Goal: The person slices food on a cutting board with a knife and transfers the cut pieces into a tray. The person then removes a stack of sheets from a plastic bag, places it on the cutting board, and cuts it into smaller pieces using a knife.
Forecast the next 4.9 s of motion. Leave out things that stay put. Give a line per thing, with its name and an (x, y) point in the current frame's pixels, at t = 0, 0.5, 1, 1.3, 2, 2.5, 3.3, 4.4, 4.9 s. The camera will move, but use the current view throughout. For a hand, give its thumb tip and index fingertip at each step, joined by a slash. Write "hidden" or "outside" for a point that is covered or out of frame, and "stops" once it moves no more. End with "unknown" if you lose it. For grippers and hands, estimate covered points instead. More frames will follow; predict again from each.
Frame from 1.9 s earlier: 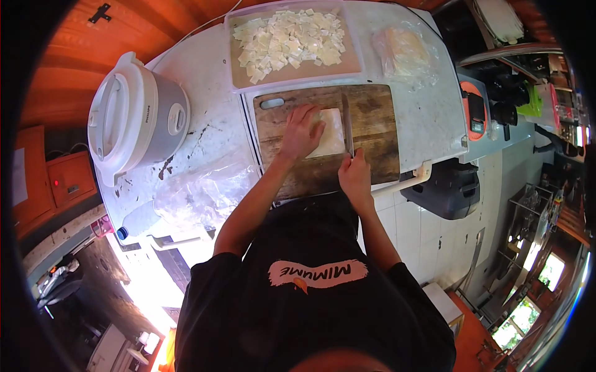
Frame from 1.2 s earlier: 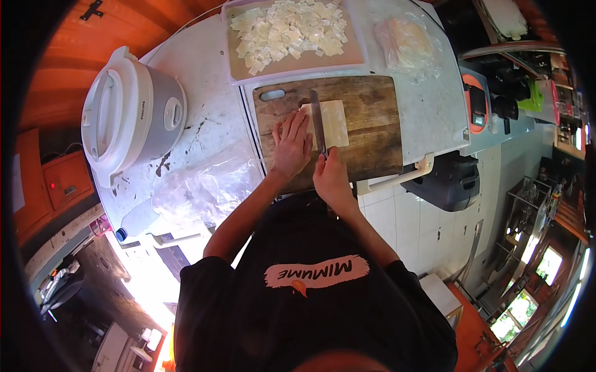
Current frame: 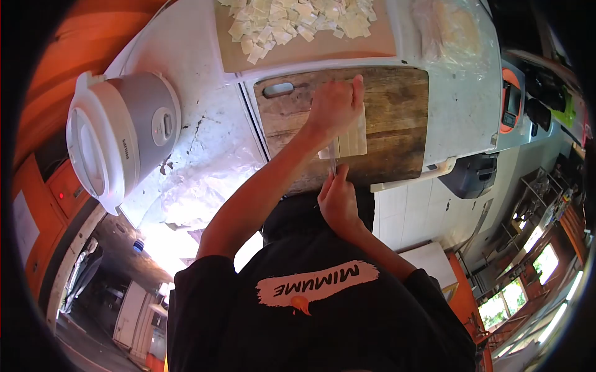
kitchen knife: (332, 152) (330, 147) (330, 142) (331, 145) (326, 128) (359, 138) (371, 132) (443, 161) (432, 122)
wooden cutting board: (344, 128) (344, 128) (344, 128) (344, 128) (344, 128) (344, 128) (344, 128) (352, 139) (347, 147)
left hand: (361, 79)/(346, 104) (355, 76)/(344, 104) (354, 74)/(346, 100) (354, 76)/(345, 100) (291, 125)/(291, 114) (318, 137)/(314, 126) (324, 131)/(316, 123) (312, 189)/(291, 169) (330, 221)/(319, 212)
right hand: (329, 175)/(337, 175) (327, 173)/(335, 172) (327, 168)/(335, 169) (327, 164)/(333, 166) (326, 163)/(334, 163) (351, 176)/(358, 174) (369, 158)/(375, 156) (426, 178)/(420, 177) (419, 144)/(415, 142)

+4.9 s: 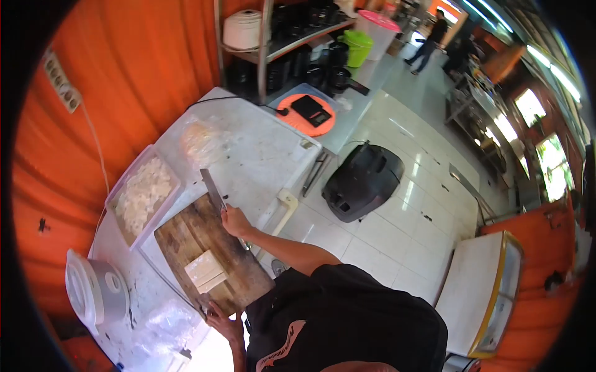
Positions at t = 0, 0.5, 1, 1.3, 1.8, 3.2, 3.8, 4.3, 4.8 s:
kitchen knife: (214, 193) (211, 218) (210, 238) (207, 241) (206, 248) (208, 245) (205, 247) (194, 246) (198, 251)
wooden cutting board: (212, 255) (205, 245) stops
left hand: (241, 311)/(209, 301) (241, 293)/(206, 288) (194, 262)/(171, 254) (214, 266)/(186, 240) (215, 266)/(185, 237) (214, 264)/(183, 242) (215, 264)/(185, 242) (198, 252)/(185, 242) (200, 252)/(186, 242)
right hand: (223, 211)/(225, 212) (223, 228)/(227, 228) (221, 251)/(226, 251) (220, 255)/(223, 253) (216, 263)/(216, 258) (217, 255)/(220, 253) (216, 257)/(218, 254) (209, 261)/(213, 260) (214, 268)/(211, 260)

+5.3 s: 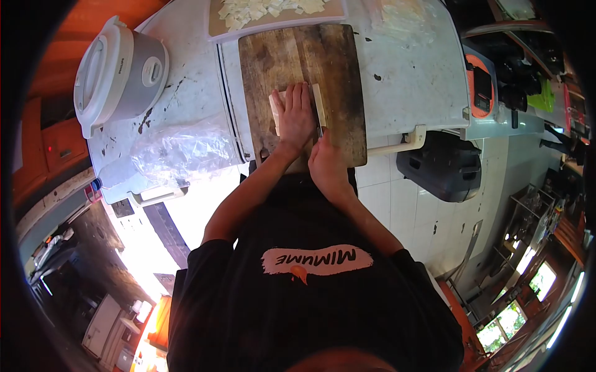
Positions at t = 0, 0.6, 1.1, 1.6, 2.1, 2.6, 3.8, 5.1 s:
left hand: (310, 106)/(303, 84) (342, 60)/(328, 81) (335, 56)/(328, 80) (328, 57)/(322, 79) (327, 54)/(321, 75) (327, 52)/(323, 74) (320, 55)/(320, 65) (300, 134)/(294, 83)

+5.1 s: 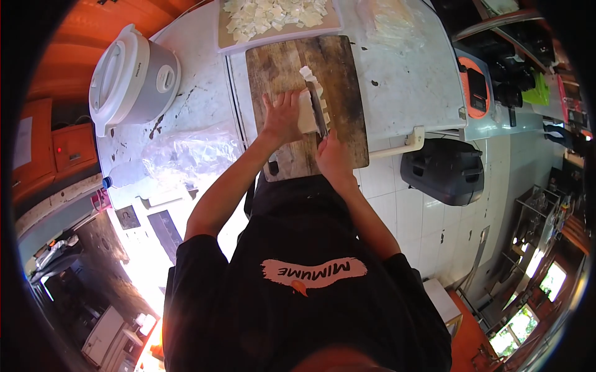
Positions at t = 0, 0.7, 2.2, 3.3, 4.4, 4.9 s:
kitchen knife: (318, 112) (317, 113) (317, 115) (325, 111) (325, 100) (319, 101)
right hand: (321, 140)/(328, 134) (322, 135)/(327, 132) (322, 147)/(325, 144) (327, 137)/(331, 134) (332, 128)/(336, 126) (329, 126)/(333, 125)

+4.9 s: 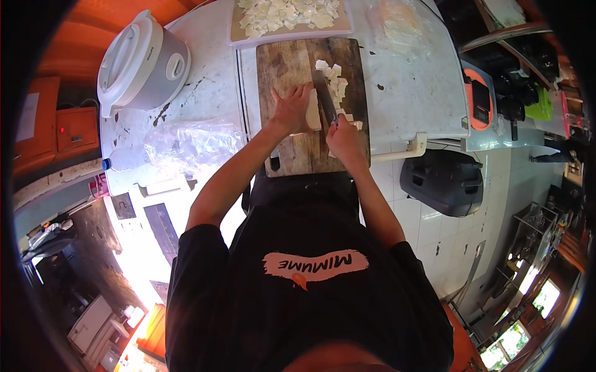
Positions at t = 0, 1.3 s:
kitchen knife: (325, 100) (319, 111)
left hand: (311, 134)/(308, 84) (282, 99)/(281, 86)
right hand: (334, 124)/(337, 124) (321, 138)/(325, 130)

